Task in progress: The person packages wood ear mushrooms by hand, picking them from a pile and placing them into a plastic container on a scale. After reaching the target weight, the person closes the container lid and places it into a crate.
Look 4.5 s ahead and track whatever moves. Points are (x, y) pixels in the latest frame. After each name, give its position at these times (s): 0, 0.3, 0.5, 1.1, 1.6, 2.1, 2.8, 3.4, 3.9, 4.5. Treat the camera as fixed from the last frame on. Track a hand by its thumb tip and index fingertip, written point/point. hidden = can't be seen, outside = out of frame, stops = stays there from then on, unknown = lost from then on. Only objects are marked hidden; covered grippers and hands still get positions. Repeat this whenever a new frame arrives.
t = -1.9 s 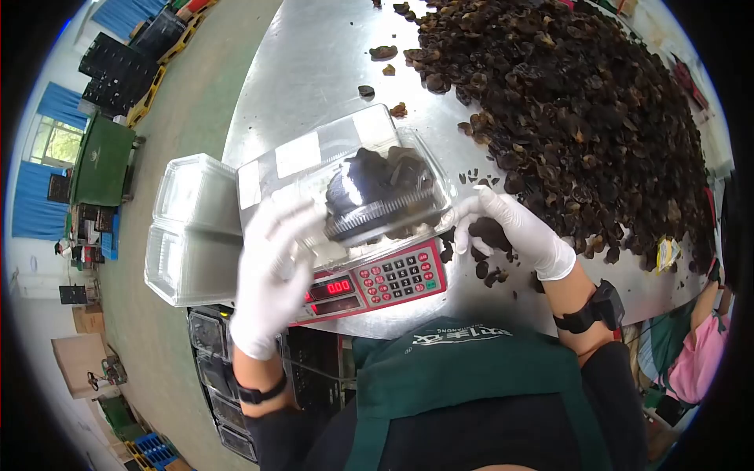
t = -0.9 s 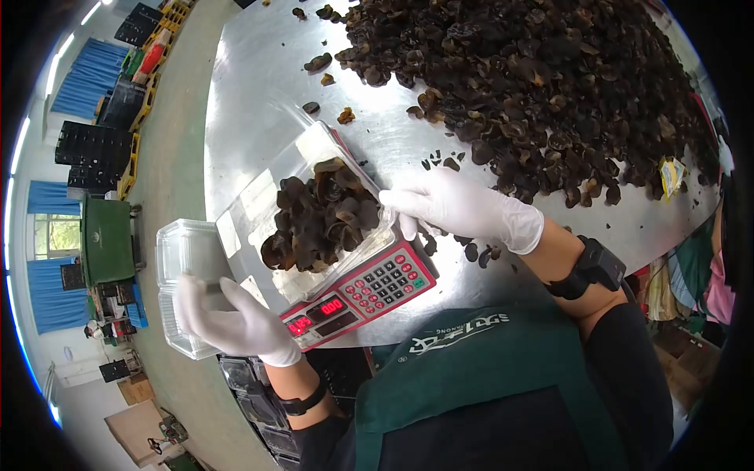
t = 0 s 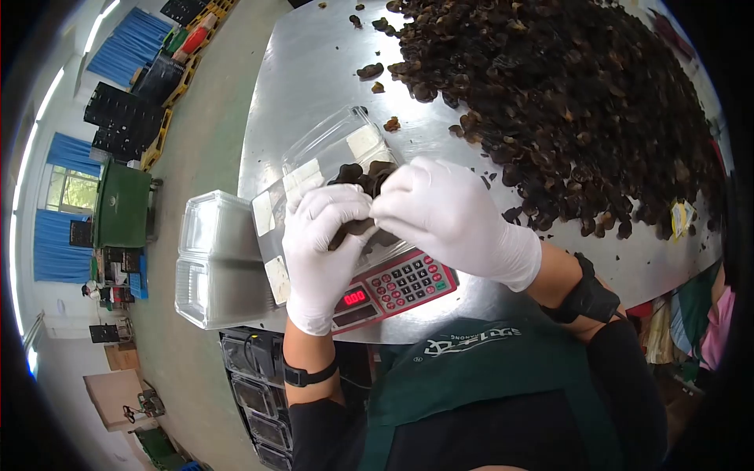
clear plastic clamshell container: (348, 177) (348, 177) (348, 177) (348, 177) (348, 177) (348, 177) (348, 177) (348, 177) (348, 177) (340, 201)
dark wood ear mushroom piece: (357, 225) (398, 296) (416, 317) hidden hidden hidden hidden hidden hidden hidden
brown wood ear mushroom piece: hidden hidden hidden (402, 211) (404, 210) (402, 206) (413, 218) (421, 267) hidden hidden
left hand: (371, 222)/(365, 216) (384, 297)/(397, 289) (407, 319)/(411, 309) (342, 234)/(326, 199) (388, 214)/(387, 202) (383, 226)/(383, 186) (323, 225)/(319, 203) (413, 272)/(404, 240) (264, 215)/(258, 190) (269, 166)/(247, 136)
right hand: (388, 216)/(387, 209) (425, 298)/(423, 292) (426, 316)/(431, 311) (402, 215)/(404, 199) (406, 219)/(404, 205) (410, 189)/(411, 212) (423, 223)/(425, 207) (423, 284)/(414, 249) (412, 218)/(390, 190) (411, 244)/(398, 233)

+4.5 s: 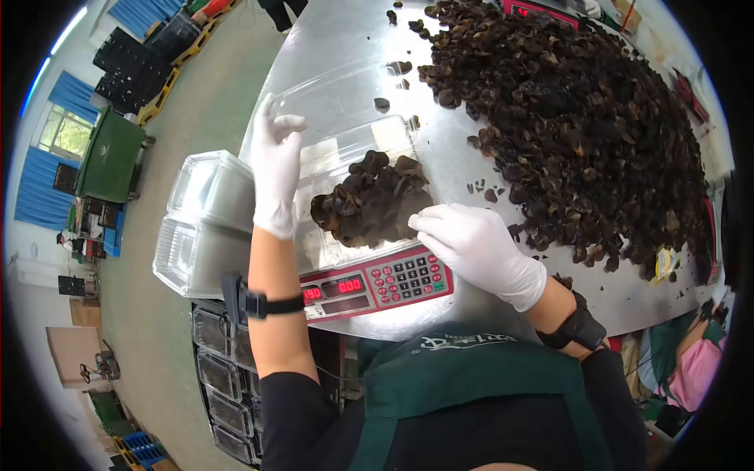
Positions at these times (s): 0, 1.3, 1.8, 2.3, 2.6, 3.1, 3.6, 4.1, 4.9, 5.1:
clear plastic clamshell container: (365, 183) (384, 268) (273, 397) (252, 365) hidden hidden hidden hidden hidden hidden
clear plastic clamshell container: hidden hidden hidden hidden hidden (158, 198) (356, 183) (341, 198) stops
handful of wood ear mushrooms: hidden hidden hidden hidden hidden hidden hidden hidden (588, 128) (580, 115)
left hand: (292, 134)/(275, 98) (333, 366)/(298, 314) (249, 417)/(252, 390) (204, 342)/(193, 331) (188, 236)/(186, 239) (152, 229)/(143, 226) (361, 219)/(352, 205) (509, 268)/(515, 250) (514, 292)/(522, 267) (492, 277)/(509, 251)
right hand: (431, 238)/(420, 225) (469, 275)/(464, 287) (347, 365)/(340, 371) unknown

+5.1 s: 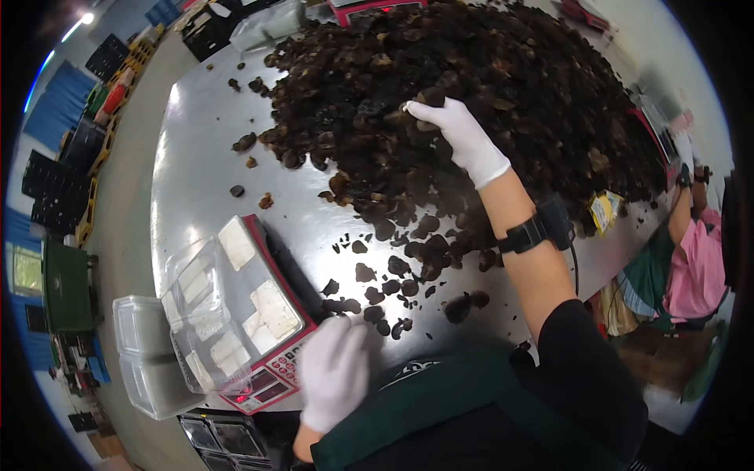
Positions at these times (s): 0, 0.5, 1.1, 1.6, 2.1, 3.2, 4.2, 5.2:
clear plastic clamshell container: (214, 318) (223, 319) (236, 314) (234, 304) (234, 302) (227, 302) stops
handful of wood ear mushrooms: (424, 114) (220, 307) (233, 315) stops
left hand: (358, 351)/(359, 328) (218, 371)/(194, 354) (249, 367)/(209, 347) (251, 357)/(213, 338) (253, 356)/(219, 334) (340, 272)/(330, 251) (371, 293)/(369, 261) (378, 289)/(380, 260)
right hand: (409, 103)/(410, 107) (197, 329)/(194, 309) (483, 190)/(492, 151) (513, 95)/(540, 47) (495, 124)/(497, 114) (447, 255)/(442, 221) (435, 229)/(420, 221) (574, 334)/(572, 328)

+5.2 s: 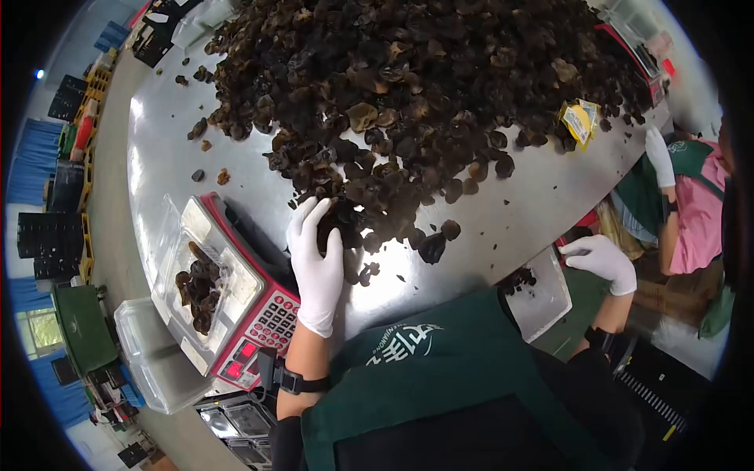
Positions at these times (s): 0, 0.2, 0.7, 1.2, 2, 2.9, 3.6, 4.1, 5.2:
clear plastic clamshell container: (194, 280) (194, 280) (194, 280) (194, 280) (181, 298) (191, 281) stops
small clump of wood ear mushrooms: hidden hidden (312, 230) (237, 304) hidden hidden hidden hidden hidden
handful of wood ear mushrooms: hidden hidden (354, 199) (378, 157) (174, 314) hidden hidden hidden hidden
large handful of wood ear mushrooms: hidden hidden hidden hidden hidden (308, 199) (312, 172) (302, 184) (467, 172)
left hand: (329, 235)/(324, 205) (366, 220)/(392, 191) (312, 225)/(310, 214) (222, 305)/(225, 282) (185, 342)/(147, 312) (209, 314)/(192, 294) (162, 318)/(156, 309) (276, 264)/(259, 233) (393, 219)/(393, 209)
right hand: (568, 261)/(565, 254) (554, 234)/(553, 215) (364, 210)/(353, 189) (359, 125)/(342, 131) (147, 301)/(143, 291) (309, 192)/(304, 189) (297, 167)/(288, 168) (291, 159)/(276, 169) (460, 129)/(423, 127)

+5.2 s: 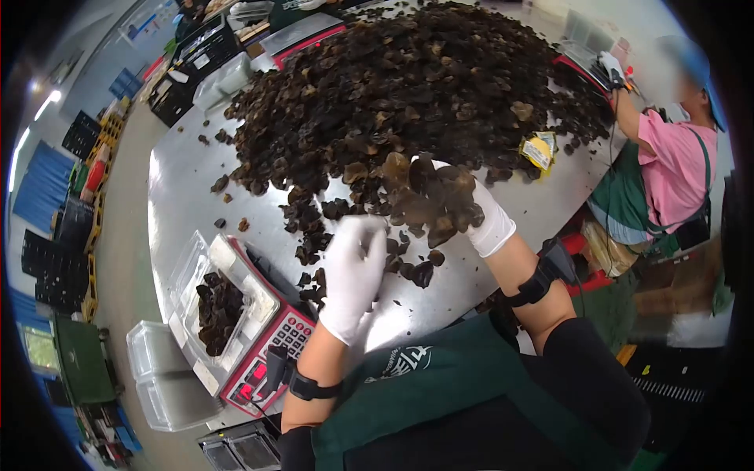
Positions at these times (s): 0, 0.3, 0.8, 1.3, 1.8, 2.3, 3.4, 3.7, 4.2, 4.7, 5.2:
large handful of wood ear mushrooms: (432, 197) (412, 211) (429, 193) (426, 214) (453, 189) (439, 202) (384, 220) (358, 214) (222, 268) (204, 286) (196, 311)
dark wood ear mushroom piece: hidden hidden hidden hidden hidden (418, 211) (349, 329) (182, 374) (203, 304) (206, 303) (184, 310)
left hand: (382, 235)/(381, 226) (374, 228)/(365, 219) (442, 278)/(443, 265) (372, 190)/(375, 184) (486, 293)/(484, 283) (419, 213)/(415, 202) (346, 308)/(352, 311) (169, 353)/(171, 348) (207, 308)/(199, 305) (206, 313)/(203, 313) (181, 317)/(176, 311)
right hand: (423, 167)/(398, 169) (394, 201)/(374, 191) (420, 154)/(398, 160) (404, 180)/(387, 189) (447, 148)/(431, 152) (437, 165)/(423, 164) (364, 184)/(348, 191) (338, 190)/(330, 200) (201, 254)/(205, 260) (188, 277)/(193, 278) (194, 308)/(188, 307)

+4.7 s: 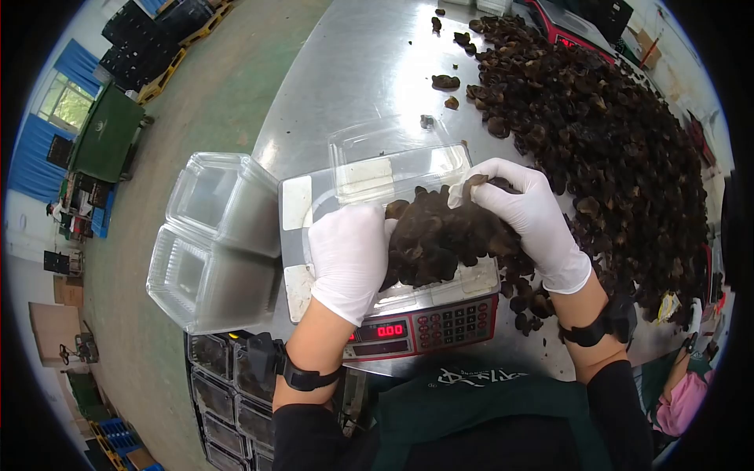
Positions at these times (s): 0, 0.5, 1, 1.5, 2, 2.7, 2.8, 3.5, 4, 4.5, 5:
large handful of wood ear mushrooms: (485, 224) (424, 237) hidden hidden hidden hidden hidden hidden hidden hidden hidden
dark wood ear mushroom piece: (396, 212) (381, 210) (339, 232) hidden hidden hidden hidden hidden hidden hidden hidden
left hand: (386, 224)/(378, 219) (362, 212)/(367, 203) (368, 207)/(363, 182) (361, 230)/(366, 193) (407, 251)/(404, 231) (322, 241)/(304, 198) (307, 237)/(290, 194) (447, 263)/(468, 220) (420, 261)/(429, 227) (350, 228)/(348, 185) (458, 218)/(462, 197)
right hand: (470, 191)/(461, 191) (419, 229)/(414, 221) (428, 221)/(414, 201) (629, 337)/(633, 339) (626, 301)/(625, 299) (603, 293)/(609, 290) (615, 328)/(621, 331) (567, 294)/(569, 283) (488, 244)/(494, 234) (602, 252)/(599, 250) (607, 311)/(606, 300)

